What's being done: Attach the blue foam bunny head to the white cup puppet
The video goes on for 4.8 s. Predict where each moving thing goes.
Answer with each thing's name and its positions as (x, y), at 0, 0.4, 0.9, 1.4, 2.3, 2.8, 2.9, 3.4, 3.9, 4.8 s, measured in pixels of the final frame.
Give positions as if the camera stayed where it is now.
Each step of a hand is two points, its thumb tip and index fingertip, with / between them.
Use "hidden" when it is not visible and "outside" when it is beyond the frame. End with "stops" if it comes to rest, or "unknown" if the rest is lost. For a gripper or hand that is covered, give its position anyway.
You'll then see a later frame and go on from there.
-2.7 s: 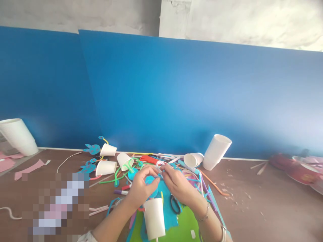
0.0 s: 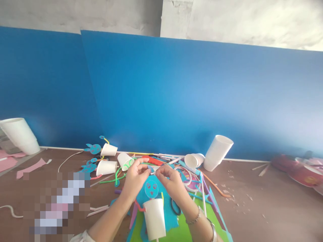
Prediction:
blue foam bunny ear: (153, 171) (156, 173) (156, 172) (153, 168) (155, 169) (154, 168) (155, 168) (149, 164) (154, 169) (155, 168)
left hand: (151, 168)/(148, 161) (155, 174)/(155, 168) (155, 174)/(153, 176) (154, 169)/(151, 171) (155, 169)/(153, 172) (157, 170)/(153, 172) (157, 170)/(152, 173) (153, 164)/(150, 171) (155, 168)/(154, 174) (156, 168)/(154, 176)
right hand: (157, 172)/(156, 176) (160, 172)/(163, 166) (160, 173)/(160, 167) (156, 173)/(156, 178) (156, 172)/(157, 177) (155, 172)/(156, 171) (155, 172)/(157, 177) (159, 168)/(158, 165) (157, 172)/(156, 178) (157, 173)/(156, 179)

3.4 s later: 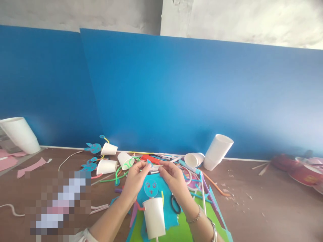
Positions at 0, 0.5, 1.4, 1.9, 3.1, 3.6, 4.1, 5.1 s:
white cup puppet with blue bunny head: (154, 217) (154, 217) (154, 217) (154, 217) (157, 221) (157, 223) (158, 223) (152, 223)
blue foam bunny ear: (149, 163) (154, 168) (155, 168) (150, 165) (157, 174) (155, 176) (155, 176) (151, 179)
left hand: (153, 163)/(150, 170) (155, 167)/(154, 173) (156, 167)/(154, 175) (152, 163)/(149, 170) (155, 190)/(154, 176) (156, 190)/(154, 174) (156, 191)/(155, 175) (152, 188)/(148, 185)
right hand: (159, 167)/(158, 164) (157, 171)/(156, 178) (157, 172)/(156, 178) (167, 172)/(167, 178) (159, 173)/(160, 173) (157, 177)/(157, 177) (156, 177)/(157, 177) (170, 171)/(167, 170)

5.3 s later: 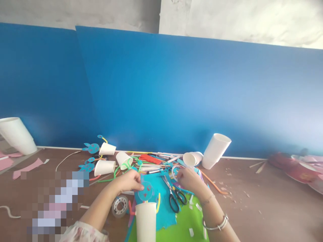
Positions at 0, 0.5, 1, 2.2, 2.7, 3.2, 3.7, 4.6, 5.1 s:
thin white tape roll: (176, 173) (164, 165) (159, 167) (178, 176) stops
blue foam bunny ear: hidden hidden hidden (162, 179) (161, 177) (160, 173) (158, 172) (157, 169) (156, 169)
left hand: (143, 189)/(140, 186) (155, 177)/(159, 163) (156, 175)/(158, 172) (150, 162)/(150, 165) (149, 163)/(149, 166) (154, 168)/(153, 170) (157, 173)/(155, 175) (157, 171)/(154, 171) (157, 172)/(152, 172)
right hand: (180, 180)/(179, 180) (168, 175)/(168, 175) (161, 172)/(162, 180) (162, 183)/(159, 179) (158, 192)/(153, 186) (160, 169)/(162, 170) stops

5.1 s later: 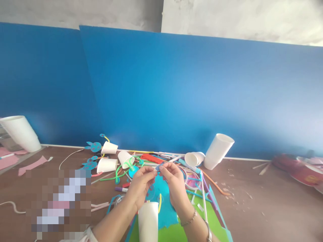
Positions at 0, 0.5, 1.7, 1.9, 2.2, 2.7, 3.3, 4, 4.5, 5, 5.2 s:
left hand: (159, 171)/(153, 171) (158, 168)/(154, 170) (158, 170)/(156, 172) (158, 170)/(156, 171) (158, 171)/(157, 173) (159, 171)/(157, 175) (158, 169)/(156, 175) (153, 168)/(153, 172) (154, 171)/(156, 174) (155, 171)/(156, 175) (154, 168)/(153, 173)
right hand: (160, 166)/(163, 168) (162, 165)/(165, 167) (158, 171)/(161, 167) (158, 171)/(161, 167) (159, 172)/(163, 165) (161, 174)/(164, 165) (159, 172)/(162, 177) (160, 171)/(159, 176) (157, 172)/(157, 179) (159, 174)/(158, 178) (162, 175)/(163, 180)

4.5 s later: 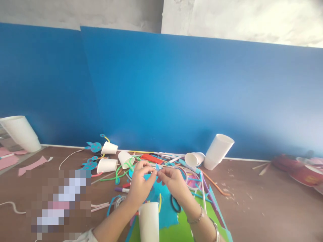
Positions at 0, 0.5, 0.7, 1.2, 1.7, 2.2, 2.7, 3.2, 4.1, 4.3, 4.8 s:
white cup puppet with blue bunny head: (149, 222) (149, 222) (149, 222) (149, 222) (149, 222) (152, 224) (152, 224) (153, 224) (154, 223) (156, 221) (157, 219)
blue foam bunny ear: (157, 167) (158, 168) (155, 165) (156, 170) (157, 177) (156, 180) (156, 180) (156, 180) (157, 178) (159, 176) (158, 175)
left hand: (154, 171)/(156, 174) (155, 171)/(156, 175) (154, 169)/(153, 173) (155, 172)/(154, 176) (144, 187)/(143, 164) (149, 189)/(150, 163) (149, 190)/(151, 164) (149, 190)/(152, 164) (155, 181)/(150, 185) stops
right hand: (157, 173)/(157, 179) (159, 175)/(158, 179) (162, 175)/(163, 180) (157, 171)/(158, 174) (159, 179)/(160, 179) (159, 181)/(160, 181) (158, 182)/(160, 180) (158, 182)/(159, 179) (156, 181)/(156, 171) (156, 181)/(162, 182) (157, 181)/(161, 185)

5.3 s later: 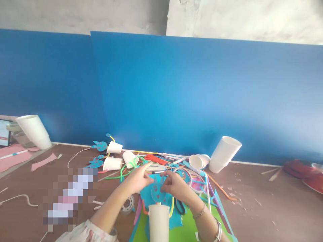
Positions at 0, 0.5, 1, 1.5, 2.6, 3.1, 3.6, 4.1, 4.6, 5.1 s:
white cup puppet with blue bunny head: (159, 223) (163, 225) (163, 225) (163, 225) (162, 226) (135, 192) (150, 208) stops
thin white tape roll: (183, 177) (183, 177) (183, 177) (183, 177) (183, 177) (183, 177) (183, 177) (183, 177) (180, 175) (166, 163)
blue foam bunny ear: (155, 179) (159, 181) (159, 181) (159, 181) (160, 178) (139, 156) (150, 173) hidden hidden hidden
blue foam bunny ear: (163, 179) (166, 181) (166, 181) (166, 181) (167, 180) (146, 157) (155, 174) hidden hidden hidden
small blue foam paw cutout: hidden hidden hidden hidden hidden hidden (174, 182) (172, 166) hidden hidden
left hand: (152, 180)/(152, 164) (137, 167)/(131, 175) (143, 181)/(139, 181) (146, 179)/(143, 180) (162, 188)/(157, 185) (142, 162)/(138, 162) (149, 176)/(147, 166) (160, 173)/(154, 176) (156, 170)/(151, 174) (160, 168)/(159, 161)
right hand: (164, 190)/(160, 178) (174, 179)/(169, 177) (185, 199)/(178, 180) (186, 197)/(179, 178) (175, 183)/(172, 187) (169, 203)/(161, 199) (173, 188)/(170, 187) (176, 172)/(172, 171) (177, 180)/(178, 182) (167, 168)/(164, 167)

